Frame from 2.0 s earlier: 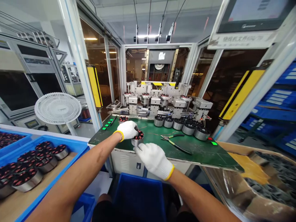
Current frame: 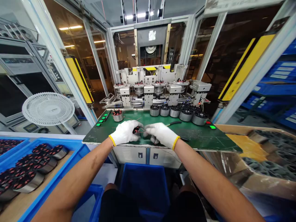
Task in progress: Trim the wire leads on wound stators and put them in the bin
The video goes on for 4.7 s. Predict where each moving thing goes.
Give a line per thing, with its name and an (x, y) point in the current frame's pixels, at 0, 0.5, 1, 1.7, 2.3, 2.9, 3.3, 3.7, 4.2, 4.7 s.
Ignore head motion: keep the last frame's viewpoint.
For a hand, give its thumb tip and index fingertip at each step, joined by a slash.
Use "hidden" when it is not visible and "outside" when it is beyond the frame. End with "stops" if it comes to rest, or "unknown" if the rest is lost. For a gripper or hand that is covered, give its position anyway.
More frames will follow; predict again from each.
left hand: (138, 137)/(142, 127) (141, 135)/(140, 128) (141, 133)/(141, 129) (129, 144)/(137, 142) unknown
right hand: (147, 130)/(144, 131) (132, 145)/(131, 148) (153, 135)/(151, 135) (151, 128)/(150, 128) (151, 138)/(150, 139) (146, 146)/(144, 146) (142, 152)/(141, 150) (154, 133)/(153, 134) (143, 144)/(140, 146) (152, 136)/(151, 136)

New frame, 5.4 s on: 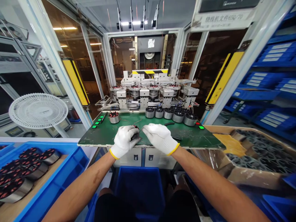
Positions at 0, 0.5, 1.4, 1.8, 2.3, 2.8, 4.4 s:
left hand: (140, 138)/(138, 131) (137, 141)/(137, 123) (138, 137)/(136, 124) (138, 137)/(136, 124) (137, 138)/(137, 125) (133, 141)/(139, 127) (131, 139)/(139, 128)
right hand: (143, 131)/(144, 132) (134, 167)/(132, 162) unknown

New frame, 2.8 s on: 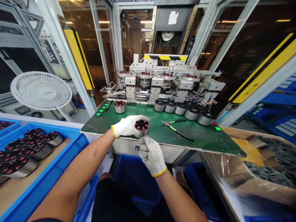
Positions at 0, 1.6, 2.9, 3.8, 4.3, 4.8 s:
left hand: (140, 135)/(148, 121) (139, 133)/(148, 122) (143, 121)/(145, 119) (146, 133)/(147, 122) stops
right hand: (145, 137)/(144, 143) (149, 131)/(148, 131) (145, 138)/(142, 130) (149, 144)/(147, 143) (154, 122)/(148, 122) (151, 132)/(147, 124)

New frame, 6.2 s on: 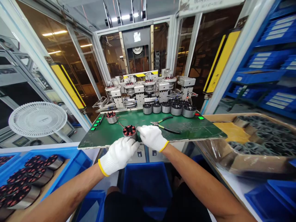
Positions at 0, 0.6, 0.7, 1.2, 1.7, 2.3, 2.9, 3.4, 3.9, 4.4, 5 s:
left hand: (131, 149)/(137, 145) (129, 128)/(133, 128) (132, 125)/(136, 125) (130, 138)/(131, 134) (130, 140)/(134, 135) (134, 137)/(136, 132) (135, 136)/(134, 133) (137, 136)/(133, 135) (136, 137)/(134, 123) stops
right hand: (141, 132)/(138, 130) (143, 140)/(143, 141) (141, 144)/(140, 143) (140, 148)/(139, 146) (136, 128)/(133, 123) (136, 141)/(138, 138) (143, 136)/(141, 138) (148, 138)/(147, 139) (126, 168)/(118, 155) (138, 133)/(139, 140) (135, 132)/(139, 133)

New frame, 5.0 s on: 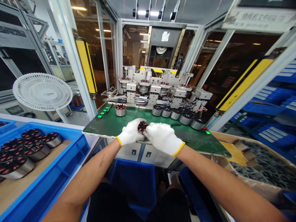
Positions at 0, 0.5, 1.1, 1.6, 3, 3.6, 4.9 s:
left hand: (145, 136)/(145, 123) (144, 137)/(147, 124) (142, 138)/(149, 125) (147, 137)/(142, 121) (144, 135)/(146, 125) (145, 137)/(147, 125) (147, 136)/(150, 131)
right hand: (147, 130)/(150, 132) (152, 138)/(152, 136) (143, 144)/(139, 149) (168, 136)/(162, 129) (138, 141)/(132, 136) (152, 124)/(148, 124) (160, 132)/(152, 123)

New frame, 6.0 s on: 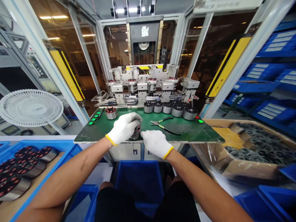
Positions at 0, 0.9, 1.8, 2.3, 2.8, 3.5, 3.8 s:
left hand: (138, 122)/(141, 123) (139, 137)/(142, 131) (139, 133)/(144, 126) (140, 134)/(138, 120) unknown

